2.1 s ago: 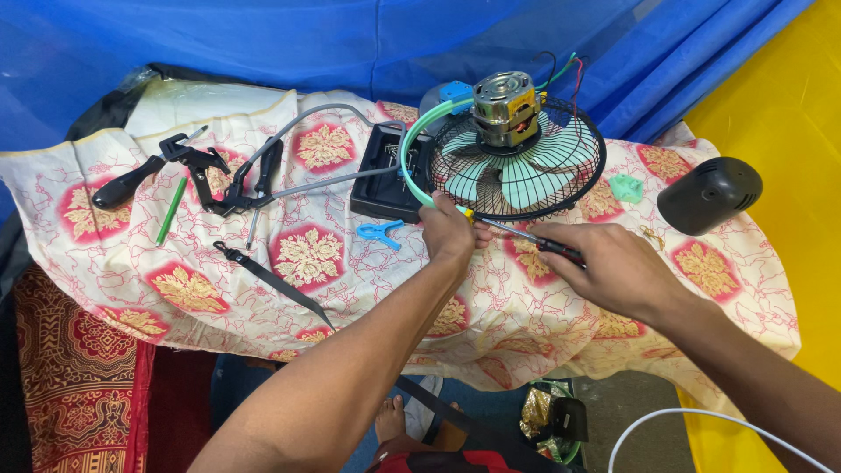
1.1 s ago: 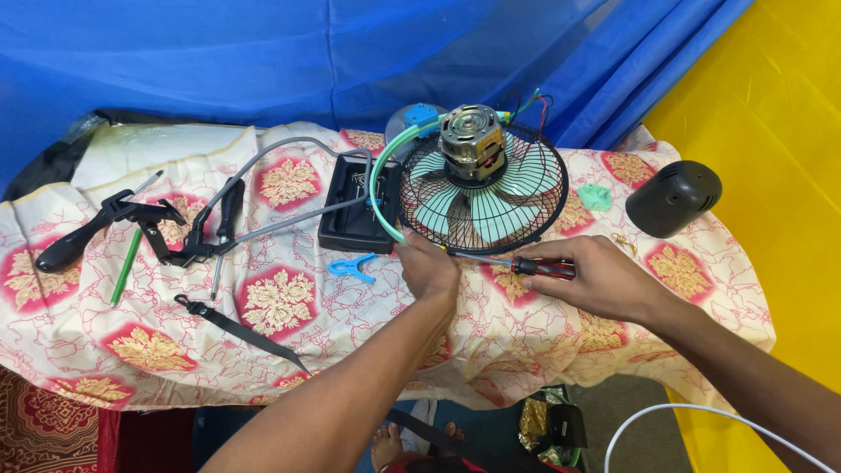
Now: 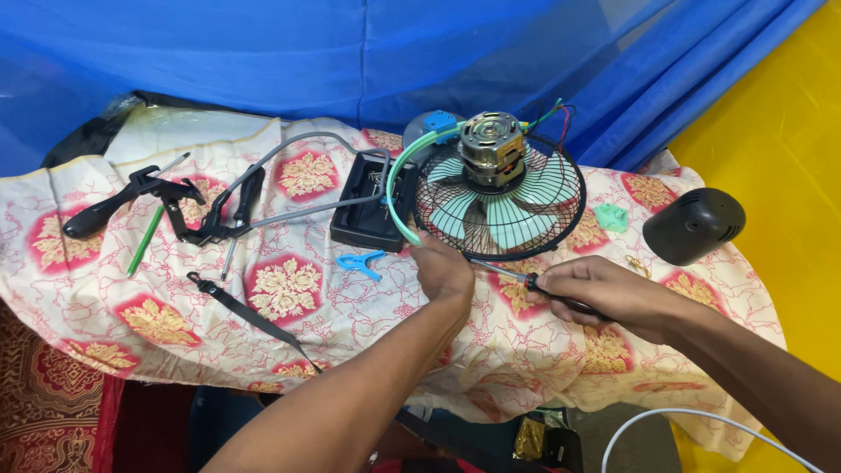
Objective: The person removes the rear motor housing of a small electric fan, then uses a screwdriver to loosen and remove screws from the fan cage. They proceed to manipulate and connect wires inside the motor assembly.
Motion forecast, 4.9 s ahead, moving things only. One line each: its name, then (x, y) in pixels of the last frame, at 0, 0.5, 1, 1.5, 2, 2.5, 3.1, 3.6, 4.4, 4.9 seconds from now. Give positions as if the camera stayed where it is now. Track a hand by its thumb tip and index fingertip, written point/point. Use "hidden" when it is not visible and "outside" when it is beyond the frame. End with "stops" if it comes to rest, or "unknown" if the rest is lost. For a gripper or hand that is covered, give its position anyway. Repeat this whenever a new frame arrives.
right hand: (546, 284)/(555, 311) (537, 301)/(540, 272) (547, 283)/(562, 318) (548, 287)/(541, 303) (533, 293)/(538, 312) (532, 300)/(532, 282) (533, 285)/(530, 316) (523, 293)/(523, 296) (527, 299)/(530, 288) (522, 290)/(527, 315)

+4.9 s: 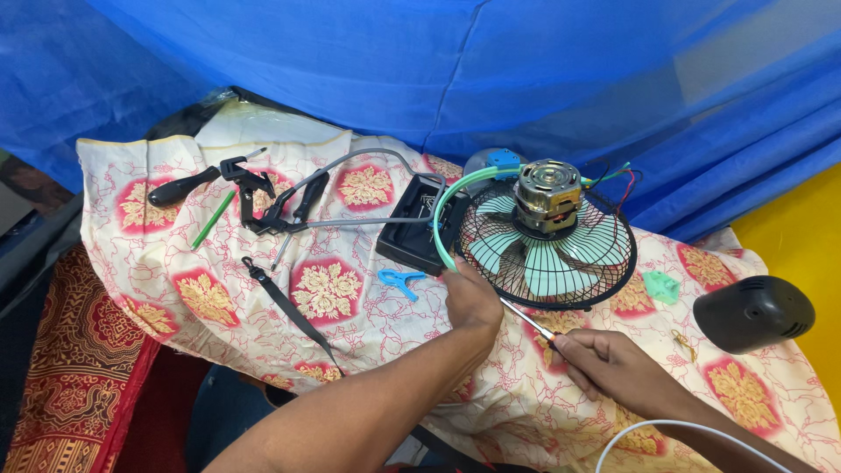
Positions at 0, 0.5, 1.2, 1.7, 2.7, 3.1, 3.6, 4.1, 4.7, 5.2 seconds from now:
right hand: (557, 342)/(557, 369) (563, 335)/(555, 368) (545, 360)/(562, 361) (547, 358)/(556, 352) (554, 339)/(564, 370) (546, 352)/(562, 341) (544, 346)/(545, 343) (535, 347)/(558, 367) (538, 347)/(547, 360) (534, 348)/(549, 344)

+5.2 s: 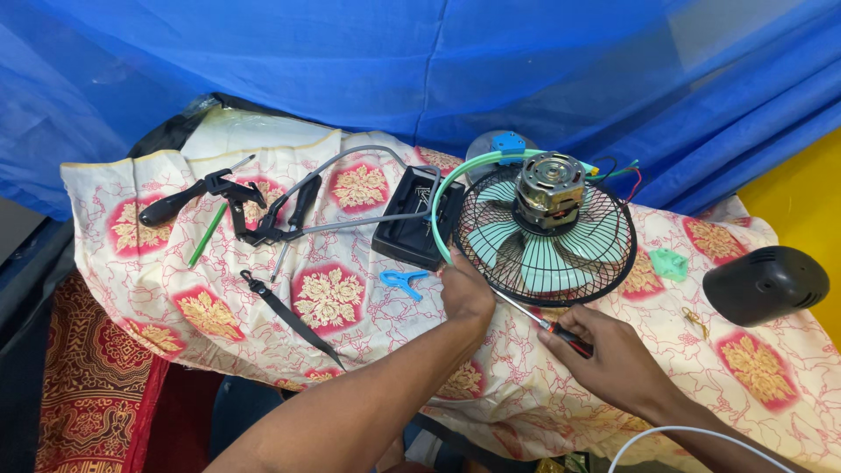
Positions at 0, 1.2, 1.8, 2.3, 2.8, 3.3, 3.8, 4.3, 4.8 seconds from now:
screwdriver with red and black handle: (547, 325) (523, 283) (507, 278) (519, 273) (551, 243) (553, 219) (540, 215) (520, 197) (506, 196)
small yellow plastic clip: hidden hidden hidden (501, 273) (507, 230) (505, 208) hidden hidden hidden
left hand: (456, 250)/(463, 272) (466, 241)/(486, 271) (472, 251)/(492, 279) (472, 249)/(486, 269) (489, 238)/(493, 276) (454, 219)/(447, 251) (498, 203)/(501, 202) (478, 194)/(482, 187) (468, 187)/(465, 182)
right hand: (544, 338)/(559, 332) (507, 293)/(514, 277) (504, 288)/(509, 284) (505, 281)/(510, 274) (524, 233)/(518, 232) (525, 215)/(521, 212) (508, 213)/(509, 213) (483, 206)/(491, 198) (484, 185)/(480, 198)

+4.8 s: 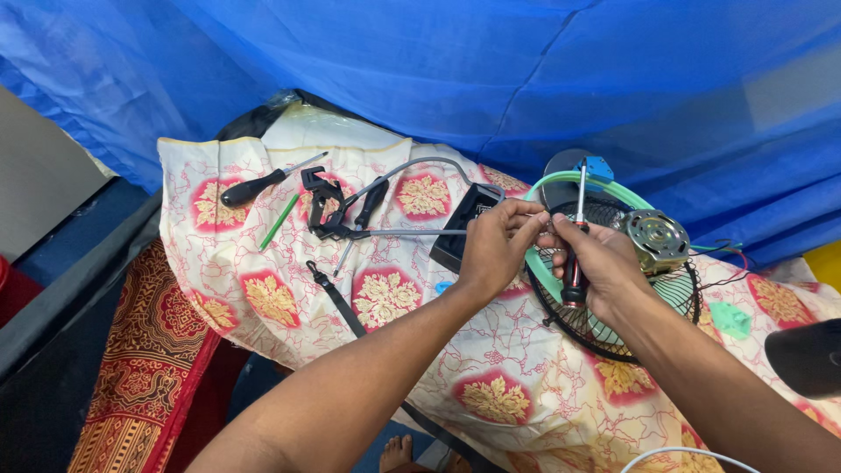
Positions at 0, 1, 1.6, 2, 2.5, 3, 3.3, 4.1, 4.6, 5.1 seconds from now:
screwdriver with red and black handle: (578, 230) (594, 243) (585, 208) (550, 213) (543, 191) (562, 218) (573, 222) (561, 236) (590, 220) (636, 245)
small yellow plastic clip: hidden hidden hidden hidden (496, 187) (541, 192) (549, 199) (500, 204) (497, 217) (488, 214)
left hand: (544, 217)/(539, 211) (563, 222)/(560, 215) (537, 198)/(537, 198) (478, 190)/(470, 188) (491, 180)/(486, 188) (532, 195)/(532, 200) (540, 203)/(539, 204) (495, 204)/(492, 205) (487, 217)/(487, 210) (496, 213)/(488, 199)
right hand: (558, 217)/(550, 228) (575, 228)/(561, 238) (544, 214)/(548, 213) (519, 217)/(525, 230) (513, 192)/(519, 204) (540, 202)/(534, 219) (548, 210)/(546, 221) (538, 238)/(541, 252) (564, 214)/(560, 220) (610, 239)/(605, 247)

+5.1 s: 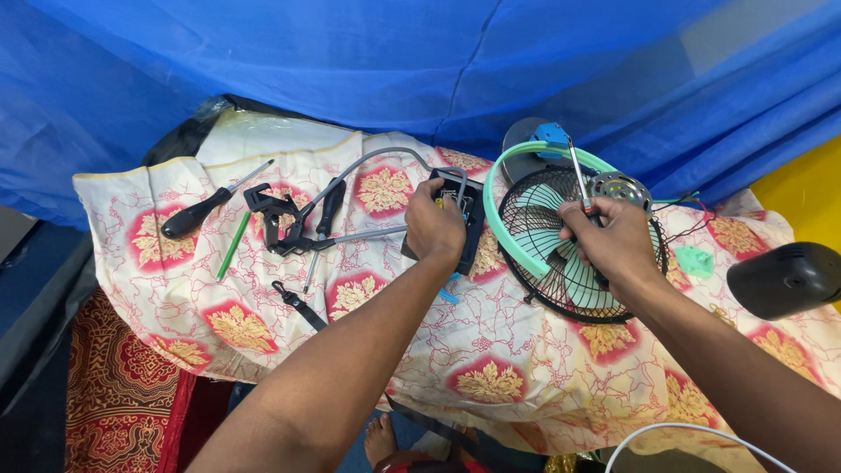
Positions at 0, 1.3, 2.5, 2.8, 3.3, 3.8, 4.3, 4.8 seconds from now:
small electric fan with black cage and mint-green arm: (581, 226) (581, 226) (555, 230) (561, 232) (557, 231) (565, 235) (569, 231) (568, 228)
screwdriver with red and black handle: (589, 210) (651, 235) (670, 288) (654, 249) (563, 232) (561, 245) (549, 248) (559, 259)
small yellow plastic clip: (439, 202) hidden (662, 306) stops
left hand: (448, 198)/(438, 185) (499, 136)/(484, 139) (652, 214)/(628, 233) (619, 184)/(601, 217) (473, 207)/(440, 201) (477, 212)/(464, 224) (476, 213)/(475, 231) (475, 212)/(476, 236)
right hand: (563, 208)/(560, 217) (617, 229)/(615, 228) (647, 284)/(657, 281) (630, 250)/(639, 243) (559, 248)/(562, 223) (550, 255)/(567, 229) (532, 258)/(551, 239) (553, 276)/(564, 251)

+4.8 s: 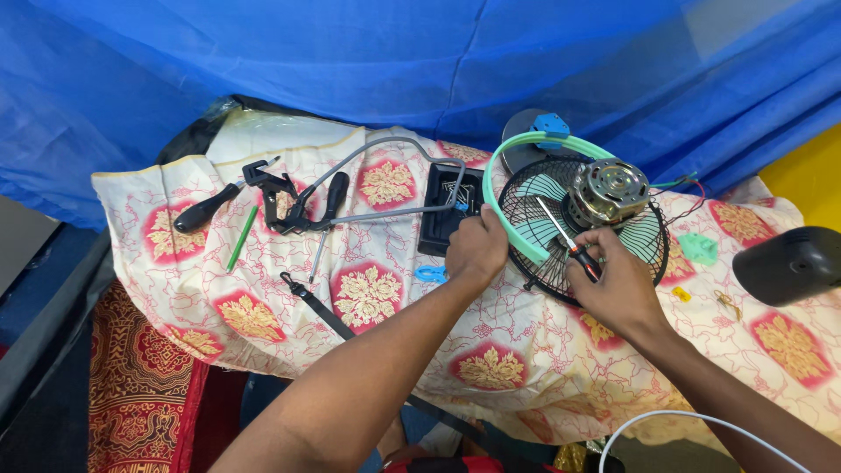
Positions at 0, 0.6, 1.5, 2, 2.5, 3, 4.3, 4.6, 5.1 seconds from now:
small electric fan with black cage and mint-green arm: (582, 218) (580, 208) (577, 211) (570, 218) (573, 217) (565, 240) (557, 241) (556, 245) (555, 248)
screwdriver with red and black handle: (574, 248) (581, 251) (595, 236) (695, 226) (667, 227) (676, 257) (680, 238) stops
left hand: (489, 205)/(490, 229) (495, 169)/(505, 212) (499, 184)/(481, 191) (635, 201)/(577, 153) (611, 184)/(569, 146) (634, 135)/(626, 138) (640, 207)/(617, 195) (628, 194)/(630, 191) (629, 204)/(635, 201)
right hand: (569, 265)/(580, 241) (576, 266)/(584, 245) (569, 237)/(579, 241) (676, 216)/(674, 225) (654, 230)/(652, 218) (657, 258)/(657, 251) (678, 250)/(676, 236) stops

